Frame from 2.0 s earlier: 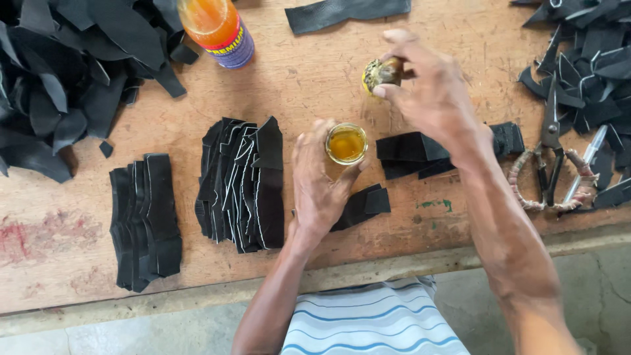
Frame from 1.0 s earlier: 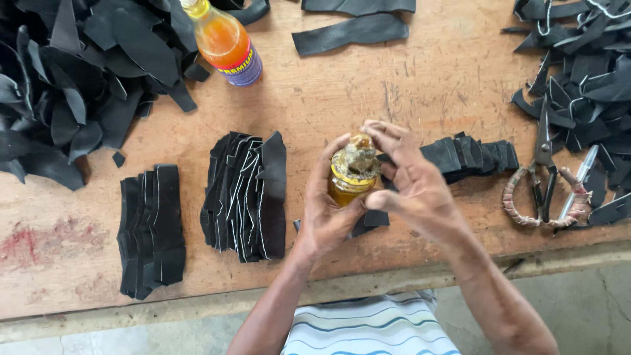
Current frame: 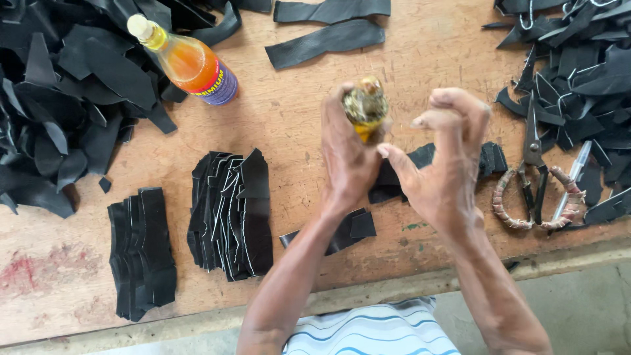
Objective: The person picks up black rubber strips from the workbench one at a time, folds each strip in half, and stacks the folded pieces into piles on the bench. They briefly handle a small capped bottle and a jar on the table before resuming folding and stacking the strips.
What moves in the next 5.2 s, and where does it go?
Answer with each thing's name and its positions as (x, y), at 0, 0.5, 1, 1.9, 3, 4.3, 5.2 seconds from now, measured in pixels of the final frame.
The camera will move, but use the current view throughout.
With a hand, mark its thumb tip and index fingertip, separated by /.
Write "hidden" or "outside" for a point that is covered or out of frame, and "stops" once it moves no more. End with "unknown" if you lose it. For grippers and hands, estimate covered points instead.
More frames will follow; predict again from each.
small glass jar of amber glue: (365, 122) (346, 111) (345, 109) (395, 71) stops
glue-crusted yellow nozzle lid: (366, 102) (348, 94) (349, 94) (404, 54) stops
black rubber strip with folded end: (342, 233) (342, 233) (330, 235) (343, 136) (339, 132) stops
long black rubber strip: (382, 171) (382, 171) (382, 171) (382, 171) (357, 200) (353, 234) (340, 235)
short black rubber piece: hidden (419, 164) (419, 164) (419, 164) (419, 164) (384, 217) (410, 207)
left hand: (380, 123)/(350, 84) (361, 121)/(312, 68) (361, 223)/(348, 211) (375, 128)/(362, 113) (387, 213)/(377, 179) (363, 232)/(364, 202) (350, 232)/(360, 219)
right hand: (384, 143)/(414, 119) (407, 184)/(423, 160) (426, 168)/(435, 139) (384, 78)/(426, 8) (423, 196)/(438, 167) (381, 221)/(386, 194) (405, 205)/(408, 183)

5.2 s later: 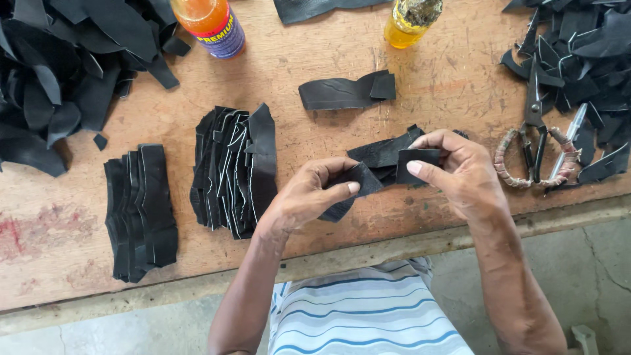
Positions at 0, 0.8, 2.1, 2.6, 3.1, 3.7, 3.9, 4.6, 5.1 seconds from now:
short black rubber piece: (417, 165) (393, 164) (391, 168) (389, 168) (388, 169) (388, 168) (389, 167) (395, 173) (396, 172)
right hand: (412, 164)/(414, 143) (390, 177)/(390, 141) (383, 180)/(385, 150) (382, 177)/(384, 150) (379, 181)/(383, 154) (376, 181)/(383, 157) (377, 181)/(383, 160) (385, 175)/(384, 163) (384, 176)/(384, 161)

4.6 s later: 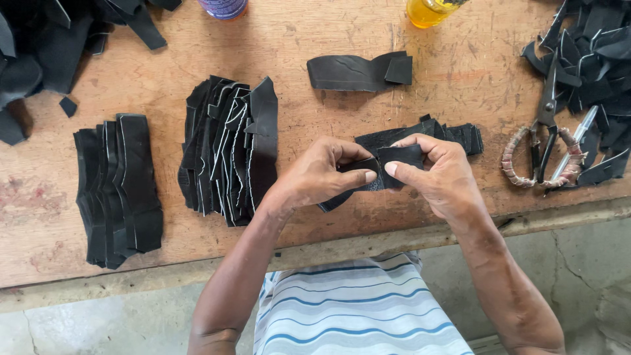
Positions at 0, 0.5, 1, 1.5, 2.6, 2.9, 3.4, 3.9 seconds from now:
long black rubber strip: (352, 180) (351, 183) (349, 182) (348, 182) (355, 180) (359, 183) (347, 140) (341, 145)
short black rubber piece: (400, 164) (401, 163) (400, 162) (400, 162) (400, 163) (413, 158) (406, 173) (405, 172)
left hand: (373, 177)/(378, 169) (376, 176)/(379, 170) (375, 175)/(377, 170) (374, 172)/(376, 170) (372, 168)/(371, 167) (377, 164)/(390, 155) (382, 155)/(386, 145) (387, 163)/(391, 147)
right hand: (390, 166)/(390, 153) (389, 167)/(390, 151) (389, 165)/(390, 149) (387, 166)/(386, 151) (383, 163)/(381, 154) (402, 156)/(399, 148) stops

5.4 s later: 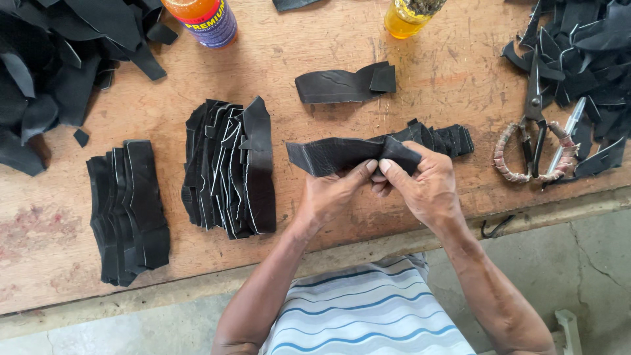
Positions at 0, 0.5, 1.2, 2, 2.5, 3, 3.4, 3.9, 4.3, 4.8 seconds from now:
long black rubber strip: (333, 155) (327, 164) (264, 171) stops
short black rubber piece: (401, 155) (393, 182) (268, 119) (261, 124) stops
long black rubber strip: hidden hidden (357, 169) (383, 148) (369, 159) (375, 140) (371, 173) (359, 180) (349, 178) (349, 179)
short black rubber piece: hidden hidden hidden (422, 140) (422, 140) (425, 144) (405, 157) (394, 158) (434, 128) (434, 156)
left hand: (372, 162)/(375, 160) (380, 175)/(376, 168) (268, 211)/(261, 204) (376, 177)/(371, 150) (409, 159)/(406, 130) (368, 126)/(373, 134) (372, 158)/(379, 135) (371, 194)/(366, 146) (364, 191)/(360, 142) (362, 176)/(366, 156)
right hand: (383, 163)/(380, 162) (390, 189)/(388, 167) (278, 126)/(272, 108) (423, 108)/(420, 95) (427, 158)/(439, 134) (430, 153)/(442, 132) (402, 173)/(400, 142) (392, 171)/(400, 130) (431, 144)/(435, 119) (445, 137)/(434, 139)

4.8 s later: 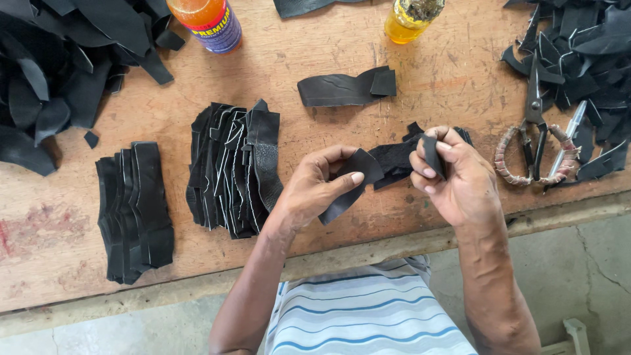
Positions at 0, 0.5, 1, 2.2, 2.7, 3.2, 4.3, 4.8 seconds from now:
short black rubber piece: (433, 157) (444, 143) (436, 147) (409, 151) (402, 155) (399, 154) (395, 154) (397, 168)
left hand: (362, 178)/(367, 158) (365, 185)/(367, 166) (365, 181)/(374, 165) (371, 181)/(376, 168) (370, 181)/(375, 164) (368, 179)/(373, 161) (368, 179)/(370, 158) (372, 184)/(377, 183)
right hand: (445, 139)/(434, 141) (430, 147)/(411, 133) (430, 149)/(405, 140) (409, 162)/(411, 134) (399, 171)/(401, 137) (396, 170)/(399, 137) (391, 170)/(396, 136) (395, 178)/(392, 154)

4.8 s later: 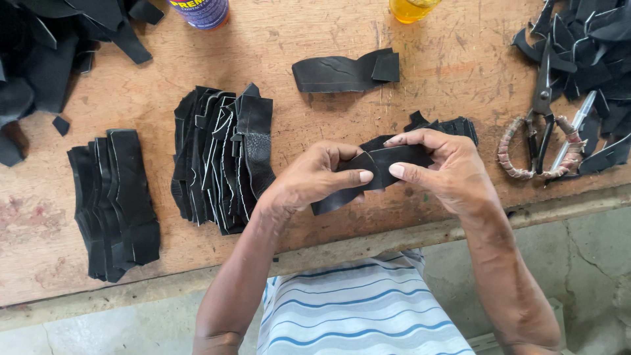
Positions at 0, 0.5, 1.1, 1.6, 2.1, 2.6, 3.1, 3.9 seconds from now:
long black rubber strip: (346, 182) (347, 183) (347, 183) (347, 183) (353, 180) (355, 180) (351, 151) (338, 152)
short black rubber piece: (399, 163) (402, 168) (401, 172) (400, 173) (400, 171) (399, 170) (421, 152) (411, 160)
left hand: (371, 177)/(376, 175) (372, 178)/(375, 176) (372, 176)/(377, 172) (372, 175)/(378, 172) (371, 170)/(371, 171) (371, 171)/(370, 168) (340, 168)/(350, 116) (377, 164)/(374, 153)
right hand: (395, 171)/(392, 145) (389, 169)/(386, 154) (390, 161)/(384, 157) (383, 161)/(382, 160) (386, 164)/(384, 158) (380, 163)/(380, 158) (414, 147)/(409, 134) (391, 165)/(393, 155)

